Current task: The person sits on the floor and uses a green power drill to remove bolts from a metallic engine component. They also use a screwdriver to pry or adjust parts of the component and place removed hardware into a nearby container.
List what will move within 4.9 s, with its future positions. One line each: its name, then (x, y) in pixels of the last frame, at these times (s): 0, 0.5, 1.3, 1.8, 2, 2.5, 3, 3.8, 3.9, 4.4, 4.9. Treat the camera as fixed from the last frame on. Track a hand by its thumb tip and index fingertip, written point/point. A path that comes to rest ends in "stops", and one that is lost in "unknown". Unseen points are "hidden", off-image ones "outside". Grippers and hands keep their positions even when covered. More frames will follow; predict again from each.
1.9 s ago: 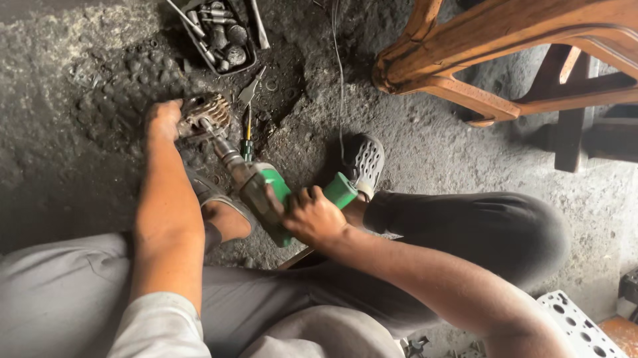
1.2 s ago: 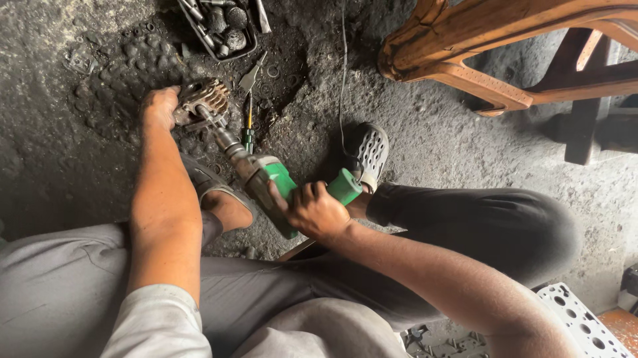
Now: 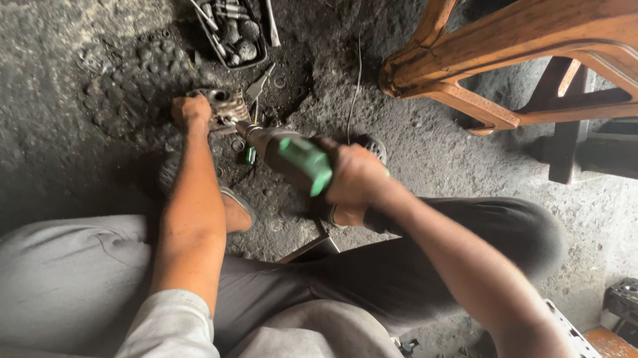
green power drill: (297, 161) (294, 191) (378, 203) (380, 201) (380, 202) (378, 205) (374, 200) (374, 210) (375, 216) (394, 216) (371, 200)
small finned metal cylinder head: (221, 109) (220, 110) (261, 113) (277, 102) (277, 102) (276, 104) (285, 108) (365, 138) (366, 145) (361, 153) (305, 91)
left hand: (198, 96)/(193, 103) (198, 87)/(188, 97) (258, 114)/(217, 107) (286, 112)/(254, 105) (287, 102)/(254, 104) (274, 108)/(245, 107) (282, 120)/(259, 111) (343, 210)/(312, 163) (347, 219)/(320, 177) (341, 214)/(341, 189) (292, 95)/(295, 87)
right hand: (333, 186)/(331, 152) (322, 213)/(288, 183) (406, 231)/(381, 180) (398, 229)/(377, 180) (401, 232)/(379, 182) (397, 227)/(375, 184) (395, 230)/(372, 182) (393, 228)/(380, 200) (381, 212)/(364, 190) (383, 207)/(370, 187) (397, 223)/(373, 175)

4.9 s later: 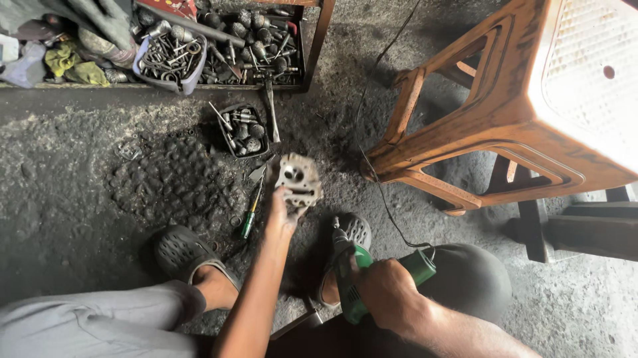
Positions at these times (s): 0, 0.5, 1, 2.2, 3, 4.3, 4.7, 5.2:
green power drill: (356, 278) (352, 277) (354, 274) (345, 242) (330, 197) (348, 171) (351, 179) (351, 179)
small finned metal cylinder head: (298, 183) (287, 213) stops
green and yellow screwdriver: (252, 209) (252, 209) (252, 209) (252, 209) (252, 209) (252, 220) (265, 207) (285, 186)
left hand: (289, 187)/(292, 181) (290, 221)/(297, 225) (353, 207)/(354, 214) (347, 188)/(345, 197) (271, 162)/(254, 157) (261, 223)/(246, 220) (265, 207)/(269, 213) (287, 194)/(289, 192)
right hand: (382, 303)/(357, 255) (380, 299)/(351, 255) (385, 302)/(370, 255) (370, 284)/(357, 233) (358, 227)/(353, 209) (326, 182)/(328, 179) (267, 192)/(272, 201) (284, 186)/(284, 185)

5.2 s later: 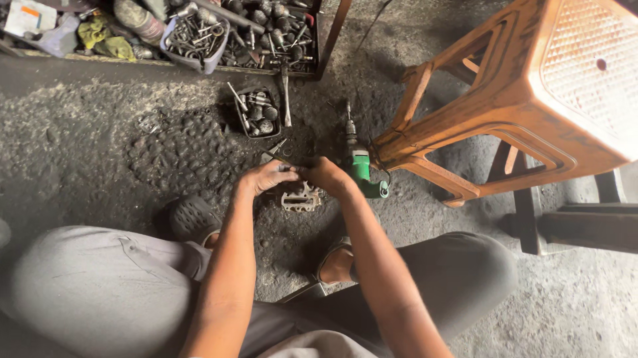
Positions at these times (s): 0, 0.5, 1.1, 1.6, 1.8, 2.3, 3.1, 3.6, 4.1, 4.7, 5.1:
small finned metal cylinder head: (300, 195) (300, 195) (291, 195) (282, 196) (275, 196) (265, 196) (273, 190) (282, 189) (281, 193) (281, 194) (275, 193)
green and yellow screwdriver: (297, 169) (322, 190) (337, 199) (301, 203) (304, 201) (301, 203) (286, 215) (289, 210) (288, 218) (304, 212) (305, 212)
left hand: (298, 177)/(299, 177) (274, 164)/(268, 180) (292, 170)/(281, 174) (270, 170)/(269, 178) (256, 170)/(256, 178) (235, 170)/(234, 183) (246, 160)/(240, 175) (269, 160)/(265, 170) (276, 158)/(265, 165) (277, 165)/(268, 163) (260, 161)/(245, 164)
right hand: (296, 170)/(295, 170) (321, 192)/(325, 197) (341, 195)/(354, 189) (310, 203)/(312, 201) (306, 205)/(318, 204) (302, 204)/(309, 210) (286, 213)/(292, 225) (273, 220)/(273, 227) (285, 242)/(285, 235) (315, 216)/(317, 223) (310, 219)/(314, 216)

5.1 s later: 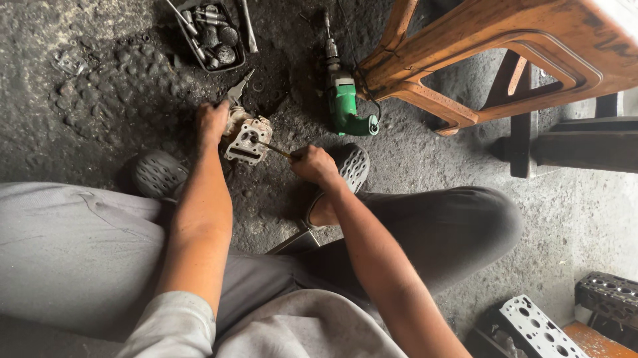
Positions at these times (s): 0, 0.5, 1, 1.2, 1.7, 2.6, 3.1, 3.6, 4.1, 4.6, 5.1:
small finned metal cylinder head: (247, 137) (248, 135) (251, 138) (259, 139) (267, 141) (273, 141) (271, 140) (272, 141) (269, 134) (256, 134) (255, 134)
green and yellow screwdriver: (285, 154) (297, 142) (302, 149) (309, 148) (302, 151) (300, 148) (303, 153) (293, 149) (298, 157) (270, 159) (265, 168)
left hand: (226, 99)/(210, 104) (223, 95)/(208, 98) (235, 103)/(229, 110) (251, 103)/(234, 104) (271, 110)/(254, 103) (274, 113)/(264, 116) (270, 116)/(265, 118) (272, 117)/(262, 124) (273, 112)/(265, 118) (250, 93)/(222, 104) (249, 92)/(223, 106)
right hand: (292, 161)/(295, 158) (293, 139)/(300, 145) (306, 154)/(304, 153) (317, 147)/(324, 146) (302, 152)/(324, 145) (309, 145)/(315, 145) (299, 156)/(327, 148) (306, 146)/(313, 134) (292, 152)/(319, 154) (268, 163)/(277, 175) (254, 186)/(266, 184)

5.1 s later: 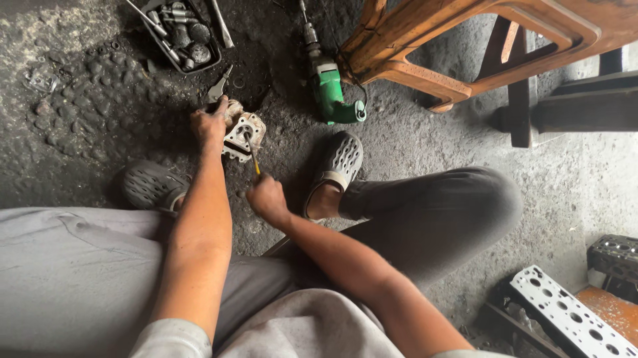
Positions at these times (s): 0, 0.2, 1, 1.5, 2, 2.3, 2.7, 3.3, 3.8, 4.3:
small finned metal cylinder head: (242, 132) (243, 133) (238, 131) (236, 133) (237, 131) (243, 129) (252, 132) (253, 121) (255, 125) (256, 127)
green and yellow screwdriver: (256, 166) (255, 163) (271, 154) (262, 123) (282, 128) (289, 122) (289, 117) (282, 110) (304, 123) (301, 126)
left hand: (230, 90)/(206, 107) (230, 93)/(204, 109) (223, 91)/(199, 105) (218, 91)/(194, 110) (218, 90)/(191, 106) (230, 93)/(215, 106) (255, 101)/(240, 117) (239, 129)/(250, 125) (247, 150)/(242, 140) (232, 125)/(230, 134)
right hand: (246, 187)/(259, 183) (255, 174)/(259, 183) (273, 152)/(289, 156) (266, 127)/(266, 140) (280, 145)/(286, 144) (291, 135)/(294, 130) (292, 130)/(296, 125) (280, 122)/(292, 120) (292, 142)/(302, 123) (269, 125)/(268, 114)

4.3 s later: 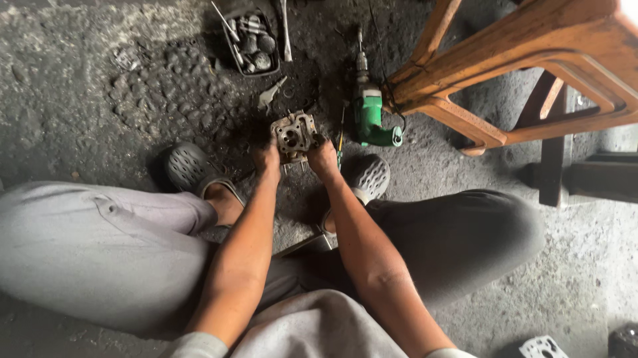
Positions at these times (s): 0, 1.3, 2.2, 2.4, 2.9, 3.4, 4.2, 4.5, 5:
small finned metal cylinder head: (295, 137) (269, 122) (264, 117) (265, 117) (264, 125) (265, 126) (268, 125) (274, 112) (277, 113)
left hand: (274, 131)/(269, 139) (261, 122)/(243, 110) (264, 127)/(275, 138) (266, 128)/(274, 138) (254, 130)/(261, 136) (253, 134)/(259, 138) (256, 131)/(261, 134) (265, 133)/(270, 137) (274, 132)/(278, 136)
right hand: (309, 137)/(310, 127) (372, 144)/(366, 128) (267, 120)/(276, 124) (273, 127)/(278, 129) (256, 145)/(256, 137) (253, 132)/(254, 130) (263, 129)/(264, 136) (274, 123)/(274, 131) (313, 137)/(308, 126)

